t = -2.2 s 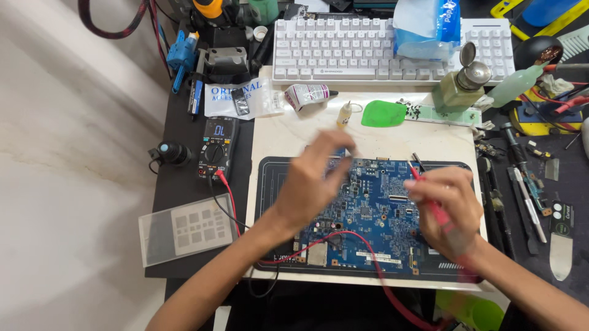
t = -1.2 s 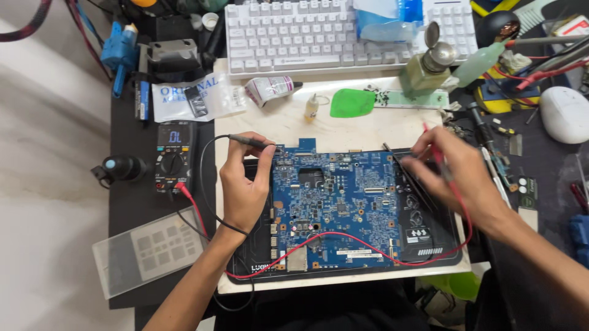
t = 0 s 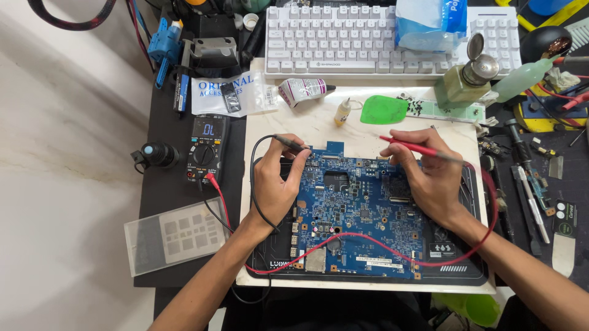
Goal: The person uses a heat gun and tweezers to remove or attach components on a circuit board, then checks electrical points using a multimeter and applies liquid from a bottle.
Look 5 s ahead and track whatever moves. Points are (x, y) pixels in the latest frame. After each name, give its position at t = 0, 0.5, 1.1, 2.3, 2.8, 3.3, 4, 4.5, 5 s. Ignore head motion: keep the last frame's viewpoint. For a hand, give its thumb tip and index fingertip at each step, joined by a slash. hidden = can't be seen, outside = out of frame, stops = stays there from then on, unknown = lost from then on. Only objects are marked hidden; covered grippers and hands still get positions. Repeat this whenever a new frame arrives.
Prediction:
red multimeter probe: (419, 149) (418, 152) (416, 151) (417, 157) (403, 175) (404, 175) (400, 176) (387, 159) (371, 155)
right hand: (394, 149)/(394, 136) (394, 151)/(397, 154) (393, 150)/(399, 154) (391, 158)/(395, 160) (379, 179)/(382, 178) (378, 179)/(382, 177) (375, 182)/(378, 178) (369, 172)/(371, 171) (356, 172)/(359, 168)

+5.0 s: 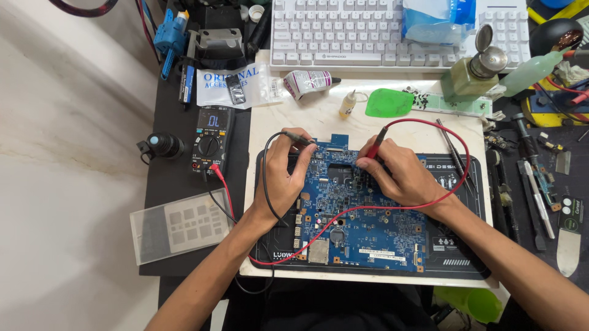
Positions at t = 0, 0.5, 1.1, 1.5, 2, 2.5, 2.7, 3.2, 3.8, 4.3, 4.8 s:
black multimeter probe: (298, 138) (298, 138) (299, 139) (299, 138) (299, 138) (300, 138) (307, 143) (320, 157) stops
red multimeter probe: (375, 148) (372, 152) (373, 152) (373, 153) (375, 151) (391, 142) (390, 145) (386, 149) stops
left hand: (313, 148)/(308, 140) (313, 149)/(307, 141) (313, 148)/(308, 140) (313, 147)/(308, 140) (313, 148)/(308, 140) (314, 148)/(309, 139) (320, 151)/(316, 143) (336, 161)/(331, 151) stops
right hand: (360, 165)/(363, 161) (358, 168)/(361, 163) (358, 169)/(361, 164) (357, 171)/(360, 164) (358, 169)/(360, 165) (370, 151)/(367, 145) (369, 153)/(367, 146) (365, 157)/(363, 150) stops

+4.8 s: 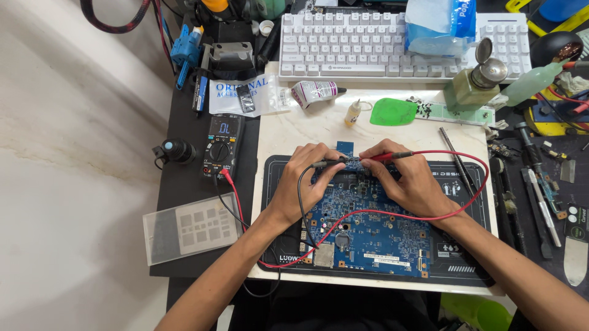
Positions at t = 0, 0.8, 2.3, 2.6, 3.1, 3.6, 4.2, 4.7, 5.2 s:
black multimeter probe: (328, 163) (318, 156) (363, 40) (328, 116) (263, 180) (260, 183) (256, 188) stops
red multimeter probe: (386, 157) (375, 166) (370, 63) (335, 124) (264, 198) (260, 200) (255, 202) stops
small needle bottle of yellowish liquid: (352, 114) (352, 114) (352, 114) (352, 114) (352, 114) (352, 114) (390, 117) (416, 139) (410, 150)
left hand: (342, 167)/(337, 158) (334, 163)/(336, 157) (196, 204)/(213, 215) (170, 146)/(166, 130) (204, 165)/(196, 137) (254, 167)/(252, 148) (331, 155)/(332, 138) (332, 160)/(332, 139) (328, 154)/(330, 140)
right hand: (367, 165)/(363, 157) (366, 173)/(368, 166) (358, 62)/(362, 49) (326, 135)/(320, 110) (257, 200)/(265, 159) (348, 127)/(377, 87) (370, 124)/(379, 113) (407, 147)/(412, 127) (405, 159)/(406, 138)

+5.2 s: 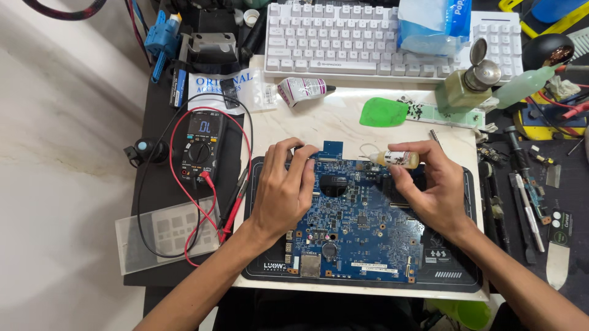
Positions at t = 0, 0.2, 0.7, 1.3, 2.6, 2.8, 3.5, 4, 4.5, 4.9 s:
small needle bottle of yellowish liquid: (399, 159) (394, 164) (372, 162) (364, 167) (426, 169) (420, 172) (394, 174) (384, 182) stops
right hand: (393, 169)/(395, 147) (388, 173)/(390, 153) (368, 171)/(369, 153) (361, 178)/(363, 158) (419, 176)/(429, 158) (415, 181)/(424, 162) (389, 182)/(391, 163) (380, 190)/(383, 174) stops

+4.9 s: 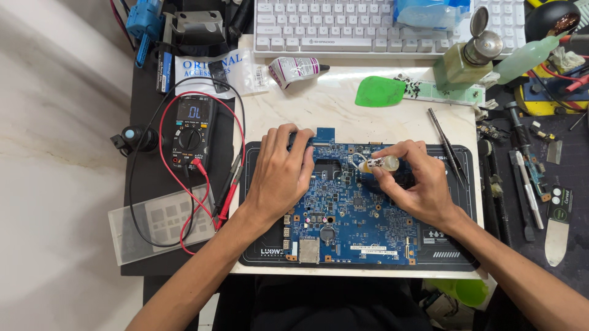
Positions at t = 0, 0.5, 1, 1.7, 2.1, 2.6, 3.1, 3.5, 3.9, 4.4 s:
small needle bottle of yellowish liquid: (381, 165) (381, 166) (381, 169) (376, 168) (375, 171) (374, 166) (408, 122) (444, 86) (343, 97) (327, 89)
right hand: (377, 174)/(378, 159) (377, 175)/(378, 161) (378, 178)/(379, 164) (371, 182)/(375, 165) (371, 184)/(374, 169) (372, 178)/(376, 160) (402, 135)/(406, 112) (438, 101)/(448, 79) (343, 110)/(347, 89) (367, 105)/(373, 73)

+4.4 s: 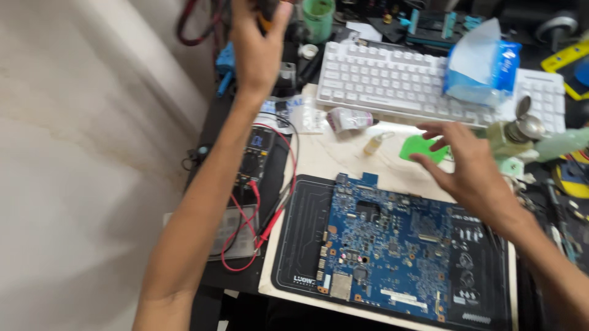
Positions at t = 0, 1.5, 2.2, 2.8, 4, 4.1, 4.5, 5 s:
metal tweezers: hidden (532, 223) (484, 216) stops
black and orange heat gun: (269, 11) (401, 174) (383, 173) stops
left hand: (285, 6)/outside (396, 178)/(389, 139) (386, 180)/(383, 155) stops
right hand: (413, 162)/(421, 135) (506, 223)/(516, 210) (462, 219)/(473, 206) stops

